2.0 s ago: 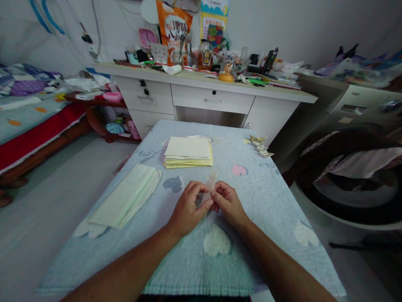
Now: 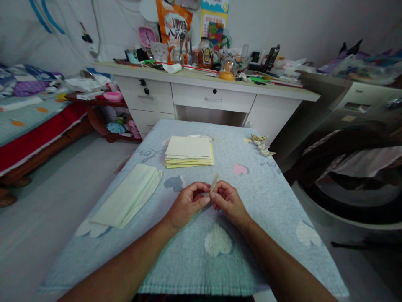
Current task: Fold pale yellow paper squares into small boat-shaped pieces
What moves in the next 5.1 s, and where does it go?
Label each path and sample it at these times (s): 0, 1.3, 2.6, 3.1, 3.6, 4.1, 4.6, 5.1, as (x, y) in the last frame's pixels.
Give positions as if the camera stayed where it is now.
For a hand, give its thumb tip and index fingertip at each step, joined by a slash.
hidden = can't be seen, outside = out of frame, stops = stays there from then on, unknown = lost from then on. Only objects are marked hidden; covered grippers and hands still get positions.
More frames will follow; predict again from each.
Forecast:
folded pale yellow paper: (212, 190) (207, 198) (203, 203) (200, 202) (210, 194) (208, 196) (210, 200) (205, 195)
left hand: (210, 198)/(208, 192) (204, 198)/(208, 183) (203, 189)/(203, 193) (198, 185)/(198, 192) (206, 194)/(207, 183) (206, 190)/(206, 190) (210, 201)/(208, 189) (206, 194)/(201, 181)
right hand: (211, 194)/(215, 197) (214, 199)/(212, 195) (211, 202)/(202, 197) (211, 204)/(209, 186) (216, 195)/(218, 189) (218, 198)/(212, 191) (215, 198)/(212, 191) (222, 192)/(216, 188)

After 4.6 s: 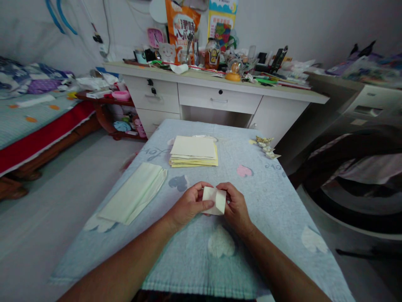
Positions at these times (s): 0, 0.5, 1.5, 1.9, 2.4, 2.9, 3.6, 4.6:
folded pale yellow paper: (214, 200) (210, 196) (206, 189) stops
left hand: (215, 202)/(212, 190) (210, 194)/(205, 181) (211, 196)/(198, 173) (210, 194)/(203, 176) (212, 198)/(206, 178) (212, 198)/(207, 179) (212, 198)/(203, 173) (211, 200)/(202, 172)
right hand: (219, 199)/(216, 192) (226, 193)/(220, 189) (215, 197)/(211, 186) (219, 199)/(214, 197) (219, 199)/(213, 197) (219, 200)/(213, 198) (215, 199)/(217, 181) (210, 202)/(210, 186)

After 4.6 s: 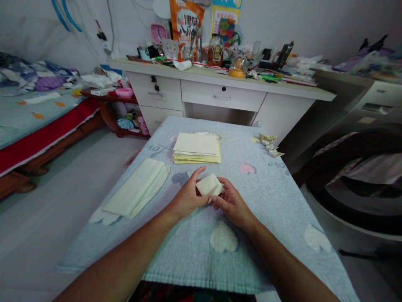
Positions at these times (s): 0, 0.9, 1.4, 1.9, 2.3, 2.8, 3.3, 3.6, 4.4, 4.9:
folded pale yellow paper: (209, 186) (212, 198) (215, 203) (216, 207) (217, 205) (218, 202) (218, 206) (218, 196) (214, 187) (215, 193)
left hand: (214, 197)/(205, 169) (212, 195)/(210, 194) (214, 198)/(213, 199) (215, 198)/(219, 198) (214, 196)/(220, 192) (214, 196)/(218, 194) (214, 198)/(221, 194) (205, 190)/(212, 178) (218, 193)/(213, 187) (213, 188)/(211, 187)
right hand: (212, 198)/(213, 183) (224, 190)/(222, 188) (221, 188)/(221, 190) (219, 195)/(223, 197) (222, 193)/(223, 197) (223, 193)/(225, 198) (221, 188)/(219, 192) (225, 185)/(228, 189) (223, 187)/(227, 190) (222, 188)/(222, 192)

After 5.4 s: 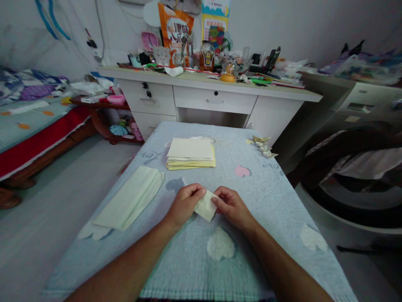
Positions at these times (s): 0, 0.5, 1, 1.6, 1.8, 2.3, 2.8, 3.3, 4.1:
folded pale yellow paper: (207, 206) (206, 205) (206, 204) (206, 200) (205, 198) (207, 195) stops
left hand: (207, 191)/(205, 198) (210, 196)/(206, 195) (212, 197)/(206, 197) (212, 203)/(211, 199) (210, 200)/(213, 201) (208, 196)/(212, 195) (208, 198)/(212, 196) (207, 198)/(209, 198) (207, 199)/(208, 198)

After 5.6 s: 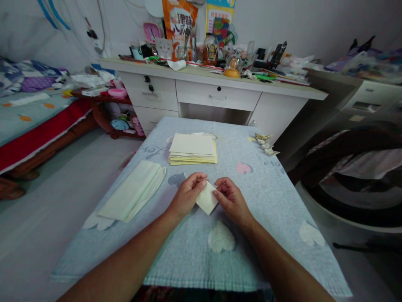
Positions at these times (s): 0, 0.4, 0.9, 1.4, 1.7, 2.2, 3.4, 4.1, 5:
left hand: (204, 182)/(206, 179) (200, 199)/(210, 190) (203, 205)/(209, 202) (207, 201)/(207, 202) (204, 199)/(206, 201) (203, 199)/(203, 201) (203, 197)/(200, 198) (203, 196)/(201, 197) (202, 194)/(200, 196)
right hand: (214, 192)/(215, 189) (219, 187)/(222, 186) (220, 194)/(216, 193) (220, 204)/(217, 199) (220, 204)/(218, 199) (218, 201)/(217, 201) (219, 193)/(219, 197) (211, 198)/(213, 197) (216, 192)/(219, 197)

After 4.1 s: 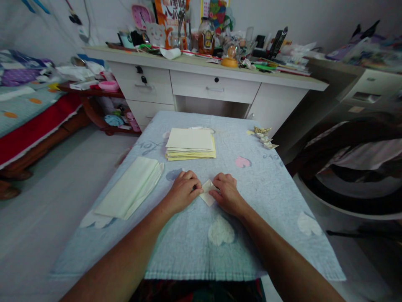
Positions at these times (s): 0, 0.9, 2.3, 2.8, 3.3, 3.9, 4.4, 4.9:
left hand: (202, 190)/(200, 192) (201, 188)/(199, 191) (205, 186)/(213, 184) (206, 188)/(213, 184) (206, 189)/(213, 185) (200, 188)/(211, 183) (190, 181)/(199, 169) (207, 189)/(208, 173)
right hand: (210, 192)/(212, 191) (215, 186)/(218, 191) (214, 186)/(218, 190) (219, 188)/(222, 189) (218, 187)/(222, 184) (212, 188)/(216, 177) (211, 188)/(215, 174) (211, 188)/(217, 171)

